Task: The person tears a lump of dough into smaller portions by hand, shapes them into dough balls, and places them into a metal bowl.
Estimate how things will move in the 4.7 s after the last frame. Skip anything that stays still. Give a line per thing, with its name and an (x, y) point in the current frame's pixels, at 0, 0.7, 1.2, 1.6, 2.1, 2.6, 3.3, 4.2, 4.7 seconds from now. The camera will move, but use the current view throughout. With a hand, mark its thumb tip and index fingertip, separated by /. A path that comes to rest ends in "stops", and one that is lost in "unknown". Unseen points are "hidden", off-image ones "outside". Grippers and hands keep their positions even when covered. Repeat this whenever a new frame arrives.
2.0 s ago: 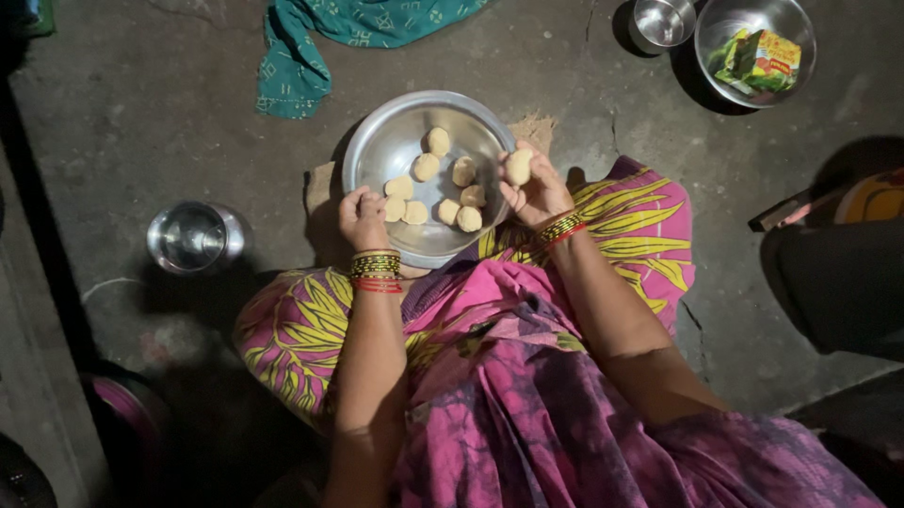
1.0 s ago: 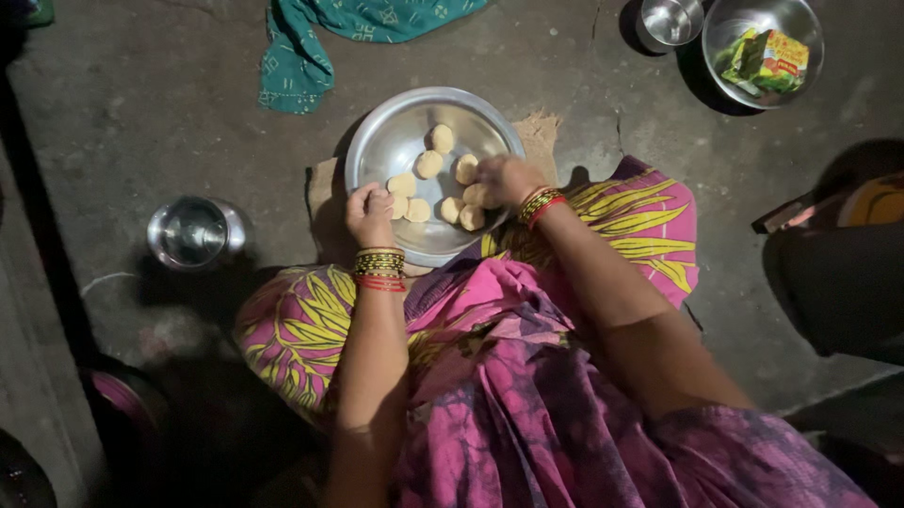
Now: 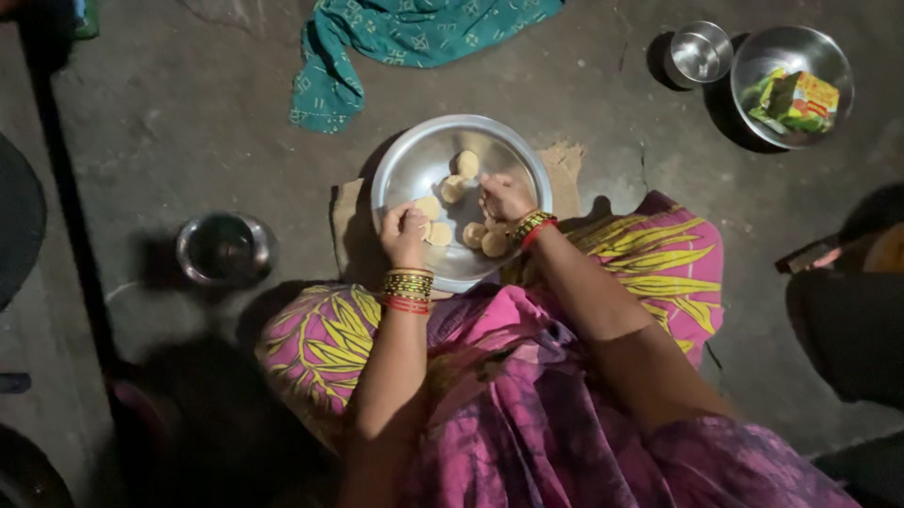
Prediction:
pale dough ball: (481, 195) (423, 187) stops
pale dough ball: hidden hidden (494, 207) (493, 218) (504, 209) (512, 216) (527, 200) (482, 213) (482, 213)
left hand: (415, 212)/(413, 206) (417, 214)/(415, 207) (420, 212)/(417, 204) (437, 213)/(435, 204) (433, 214)/(431, 205) (425, 212)/(423, 204) (413, 213)/(408, 206) stops
right hand: (485, 179)/(485, 193) (484, 212)/(491, 193) (487, 195)/(487, 185) (488, 181)/(489, 198) (513, 187)/(504, 185) (522, 169)/(512, 193) (538, 181)/(531, 175) (487, 209)/(488, 200) (501, 204)/(494, 204)

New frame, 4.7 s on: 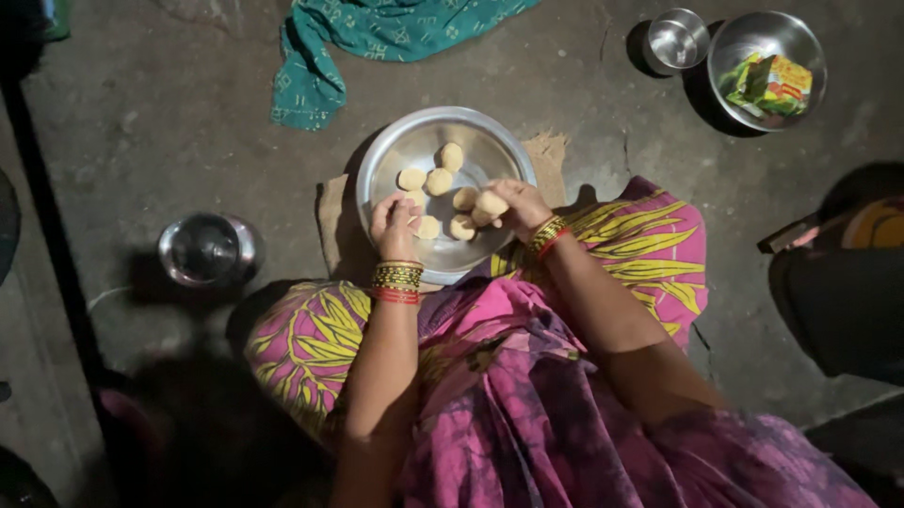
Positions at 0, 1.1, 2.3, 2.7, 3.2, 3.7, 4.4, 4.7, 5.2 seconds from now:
pale dough ball: (492, 203) (473, 175) stops
pale dough ball: (480, 217) (480, 217) (491, 212) (489, 196) (513, 207) (514, 205) (517, 199) (483, 203) (435, 207)
right hand: (490, 196)/(483, 197) (488, 178)/(485, 169) (505, 187)/(491, 193) (515, 176)/(498, 178) (505, 186)/(507, 179) (524, 168)/(514, 180) (514, 175)/(514, 172) (518, 162)/(514, 180) (454, 240)/(458, 222)

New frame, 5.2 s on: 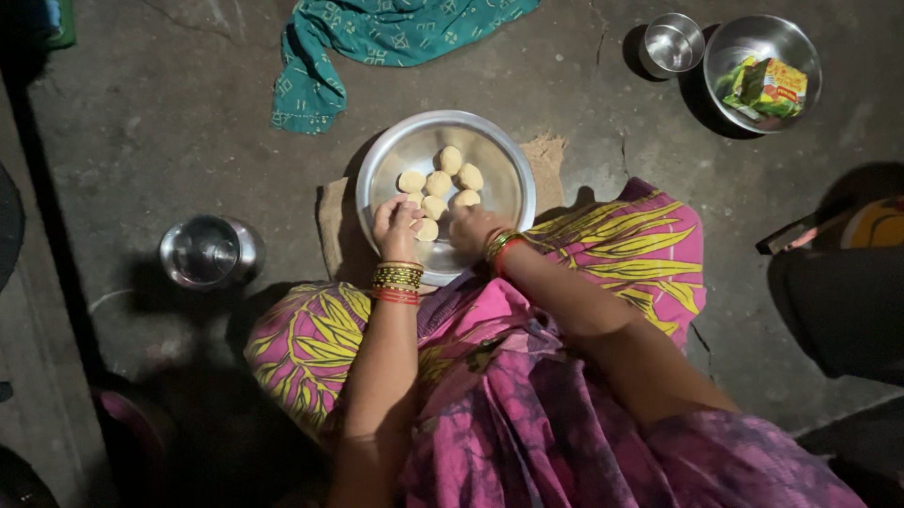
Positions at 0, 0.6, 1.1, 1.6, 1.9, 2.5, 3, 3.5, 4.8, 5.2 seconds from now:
pale dough ball: (474, 218) (491, 204) (494, 203) (503, 198) (515, 198) hidden hidden (461, 206) hidden (471, 210)
left hand: (408, 205)/(405, 198) (408, 206)/(405, 199) (360, 233)/(360, 220) (366, 231)/(363, 223) (368, 230)/(365, 219) (372, 211)/(370, 202) (383, 194)/(378, 188) (371, 211)/(367, 204) (382, 216)/(395, 215) (381, 216)/(390, 215)
right hand: (452, 242)/(456, 223) (502, 180)/(476, 190) (507, 180)/(496, 186) (514, 179)/(493, 180) (514, 184)/(518, 176) (464, 220)/(460, 209) (436, 218)/(429, 202) (464, 190)/(457, 182) (461, 211)/(454, 200) (467, 220)/(472, 201)

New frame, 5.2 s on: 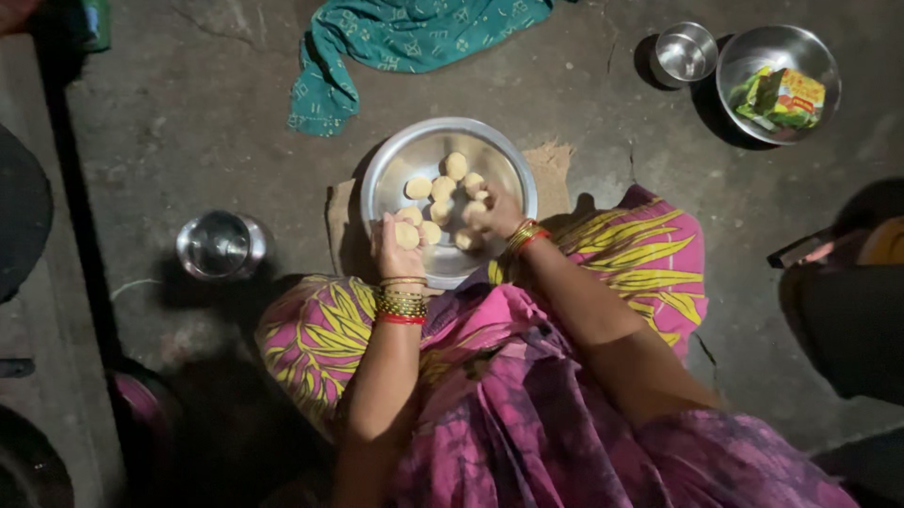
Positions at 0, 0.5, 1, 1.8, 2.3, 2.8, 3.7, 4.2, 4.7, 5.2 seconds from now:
pale dough ball: (476, 213) (501, 205) (498, 205) (494, 206) (465, 214) (438, 222) (444, 225) (478, 221) (512, 217) (511, 221)
pale dough ball: (405, 234) (407, 233) (406, 214) (410, 229) (424, 223) (432, 221) (438, 226) (441, 224) (399, 223) (398, 223)
left hand: (384, 218)/(394, 217) (386, 219)/(393, 216) (406, 217)/(398, 202) (383, 216)/(413, 212) (402, 217)/(416, 208) (430, 218)/(432, 202) (429, 215)/(433, 213) (454, 229)/(443, 209) (417, 212)/(403, 206) (411, 215)/(407, 211)
right hand: (471, 223)/(478, 204) (499, 183)/(502, 182) (471, 181)/(475, 173) (493, 190)/(489, 182) (472, 201)/(471, 208) (449, 227)/(449, 214) (454, 234)/(450, 214) (466, 219)/(466, 220) (511, 188)/(512, 184) (515, 183)/(510, 191)

